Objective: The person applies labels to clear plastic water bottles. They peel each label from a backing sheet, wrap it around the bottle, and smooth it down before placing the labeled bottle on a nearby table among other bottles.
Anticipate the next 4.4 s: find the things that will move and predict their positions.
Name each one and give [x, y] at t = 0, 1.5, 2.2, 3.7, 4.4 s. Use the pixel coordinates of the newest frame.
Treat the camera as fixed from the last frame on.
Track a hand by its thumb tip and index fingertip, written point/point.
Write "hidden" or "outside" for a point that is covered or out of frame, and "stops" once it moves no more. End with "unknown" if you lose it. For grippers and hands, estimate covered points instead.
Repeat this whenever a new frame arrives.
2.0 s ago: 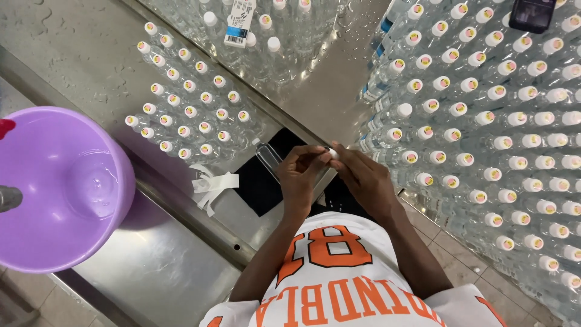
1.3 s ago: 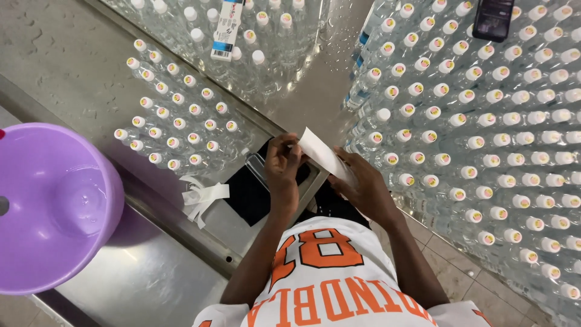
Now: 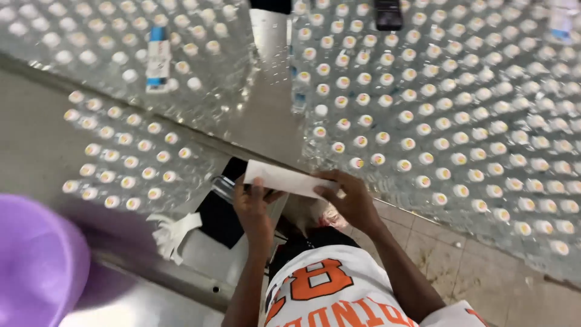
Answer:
blue and white printed label: [289, 180] outside outside outside outside
white label backing strip: [289, 180] outside outside outside outside
left hand: [256, 180]/[255, 169] outside outside outside outside
right hand: [312, 190]/[313, 175] outside outside outside outside

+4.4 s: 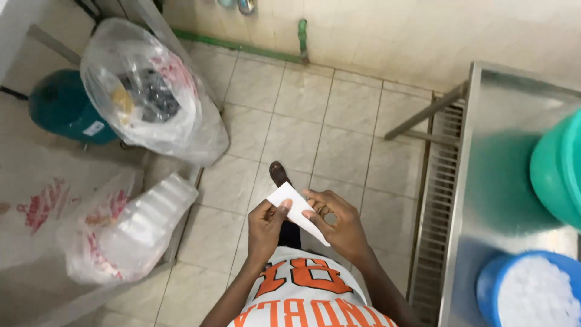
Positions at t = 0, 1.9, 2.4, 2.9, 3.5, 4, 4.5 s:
blue and white printed label: [298, 211] hidden [177, 42] [197, 132] outside outside outside
white label backing strip: [298, 211] hidden [177, 42] [197, 132] outside outside outside

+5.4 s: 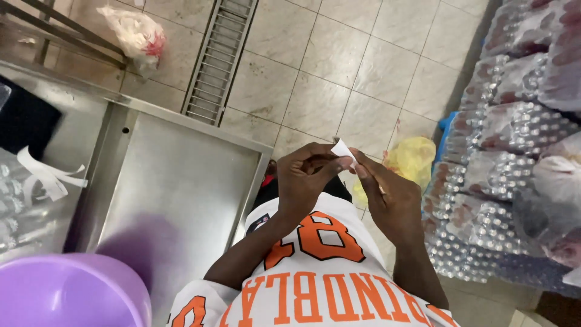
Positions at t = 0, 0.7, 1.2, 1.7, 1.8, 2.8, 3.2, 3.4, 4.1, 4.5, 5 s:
blue and white printed label: [343, 151] outside outside outside outside outside outside outside outside outside outside
white label backing strip: [343, 151] outside outside outside outside outside outside outside outside [73, 157] [70, 151]
left hand: [349, 163]/[340, 154] outside outside outside outside outside outside outside outside [73, 173]/[76, 167] outside
right hand: [360, 170]/[352, 153] outside outside outside outside outside outside outside outside outside outside

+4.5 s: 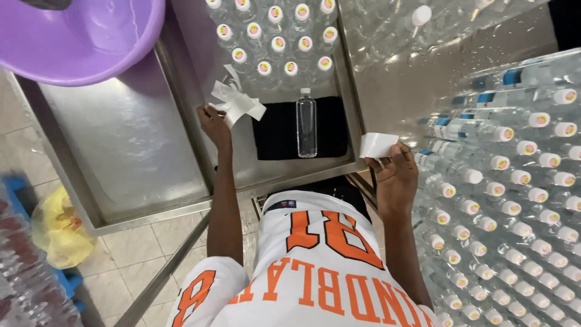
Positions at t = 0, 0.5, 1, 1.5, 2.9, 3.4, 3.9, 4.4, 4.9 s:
blue and white printed label: [379, 145] [329, 135] [305, 126] [306, 140] [308, 144] [309, 145] [307, 145] [310, 139] [321, 146]
white label backing strip: [231, 111] [244, 109] stops
left hand: [206, 105]/[214, 107] [292, 148]/[294, 134] [285, 120]/[283, 122] [293, 139]/[290, 143] [296, 147]/[293, 150] [296, 147]/[292, 150] [296, 146]/[292, 148] [299, 144]/[295, 147] [287, 140]/[276, 119]
right hand: [399, 147]/[394, 143] [349, 134]/[346, 131] [313, 153]/[302, 156] [323, 141]/[324, 145] [316, 144]/[317, 152] [314, 141]/[314, 152] [313, 140]/[313, 150] [302, 142]/[333, 142] [309, 160]/[333, 141]

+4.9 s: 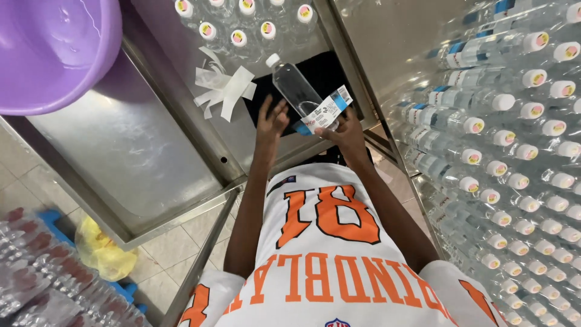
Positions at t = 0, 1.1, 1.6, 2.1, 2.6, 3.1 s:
blue and white printed label: [324, 112] [334, 121] [347, 79] [370, 111] [417, 100] [444, 72]
clear plastic water bottle: [300, 93] [300, 103] [396, 85] [418, 114] [462, 92] [474, 66]
left hand: [287, 114]/[270, 95] [302, 76]/[295, 65] [377, 113]/[352, 70] [374, 121]/[374, 87] [353, 127]/[352, 93] outside
right hand: [315, 131]/[336, 103] [366, 100]/[356, 116] [403, 75]/[443, 53] [409, 119]/[455, 94] [447, 114]/[495, 90] [456, 95]/[472, 73]

